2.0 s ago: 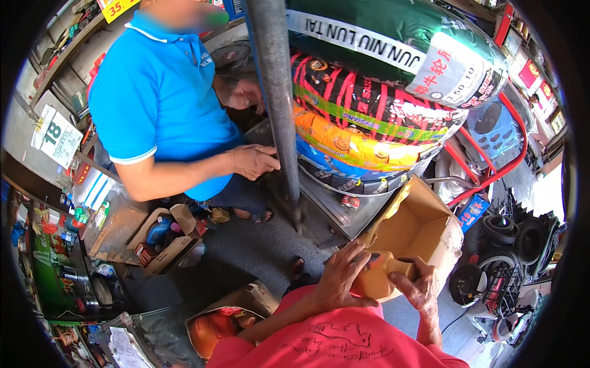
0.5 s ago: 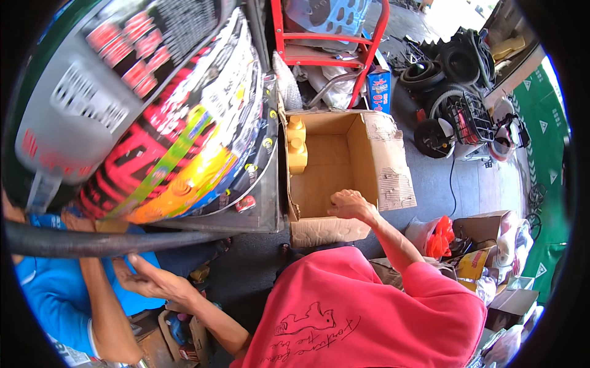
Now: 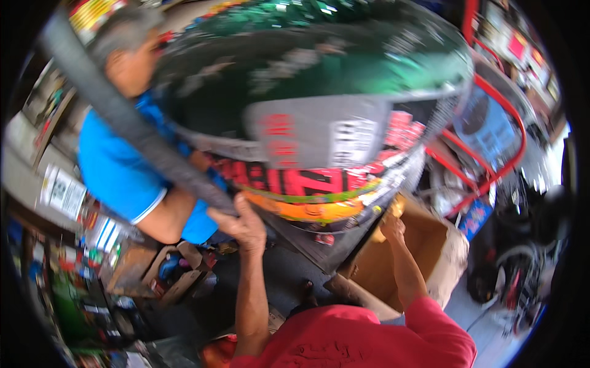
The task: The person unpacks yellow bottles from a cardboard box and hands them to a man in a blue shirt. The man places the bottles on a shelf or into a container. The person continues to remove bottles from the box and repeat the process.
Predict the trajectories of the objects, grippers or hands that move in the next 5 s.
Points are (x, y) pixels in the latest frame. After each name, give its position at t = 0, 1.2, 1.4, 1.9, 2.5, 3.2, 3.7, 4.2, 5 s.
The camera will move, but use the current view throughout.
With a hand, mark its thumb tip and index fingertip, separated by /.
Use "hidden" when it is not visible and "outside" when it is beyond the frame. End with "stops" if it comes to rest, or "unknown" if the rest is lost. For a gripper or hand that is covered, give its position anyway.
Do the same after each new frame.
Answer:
yellow oil bottle: (381, 232) (369, 301) (352, 313) (312, 312) (251, 324) (269, 326) (224, 289) (213, 264) hidden
yellow oil bottle: (396, 208) (396, 208) (396, 208) (396, 208) (396, 208) (384, 224) (376, 276) (368, 298) (217, 294)
left hand: (239, 192)/(220, 195) (347, 298)/(317, 269) (364, 323)/(352, 299) (330, 316)/(303, 294) (250, 320)/(220, 310) (275, 328)/(242, 323) (241, 289)/(206, 280) (232, 260)/(214, 253) (243, 314)/(278, 279)
right hand: (380, 224)/(390, 212) (395, 296)/(410, 292) (375, 308)/(392, 303) (331, 304)/(344, 294) (393, 228)/(404, 222) (382, 220)/(390, 213) (382, 267)/(391, 264) (401, 296)/(413, 275) (231, 297)/(223, 269)

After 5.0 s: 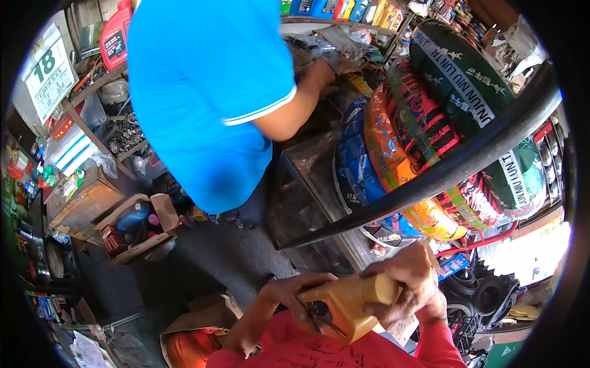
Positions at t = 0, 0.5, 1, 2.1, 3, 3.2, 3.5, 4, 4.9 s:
yellow oil bottle: (346, 306) (312, 275) (283, 244) (277, 181) (275, 227) (276, 239) (266, 259) (260, 273) (249, 289)
left hand: (304, 321)/(341, 282) (292, 294)/(317, 266) (257, 267)/(292, 251) (285, 223)/(270, 191) (272, 266)/(266, 228) (278, 277)/(273, 236) (269, 290)/(268, 258) (237, 298)/(252, 266) (209, 299)/(240, 280)
right hand: (366, 307)/(368, 275) (440, 193)/(479, 179) (419, 186)/(473, 186) (407, 189)/(432, 183) (413, 185)/(466, 175) (416, 175)/(467, 174) (420, 168)/(455, 171) (407, 173)/(428, 179) (381, 279)/(386, 279)

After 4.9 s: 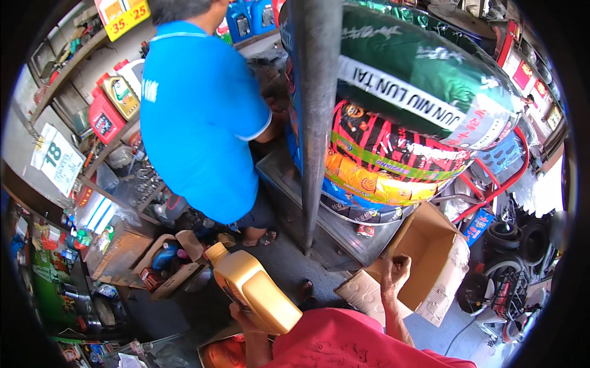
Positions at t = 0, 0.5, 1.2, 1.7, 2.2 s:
yellow oil bottle: (254, 290) (246, 275) (251, 270) (261, 276) (224, 302)
open cardboard box: (417, 265) (414, 261) (424, 266) (415, 281) (425, 266)
left hand: (223, 304)/(249, 285) (218, 295)/(237, 269) (237, 288)/(246, 267) (252, 293)/(262, 279) (218, 313)/(220, 298)
right hand: (389, 260)/(395, 258) (359, 295)/(371, 281) (389, 308)/(394, 304) (374, 310)/(379, 305) (374, 274)/(385, 260)

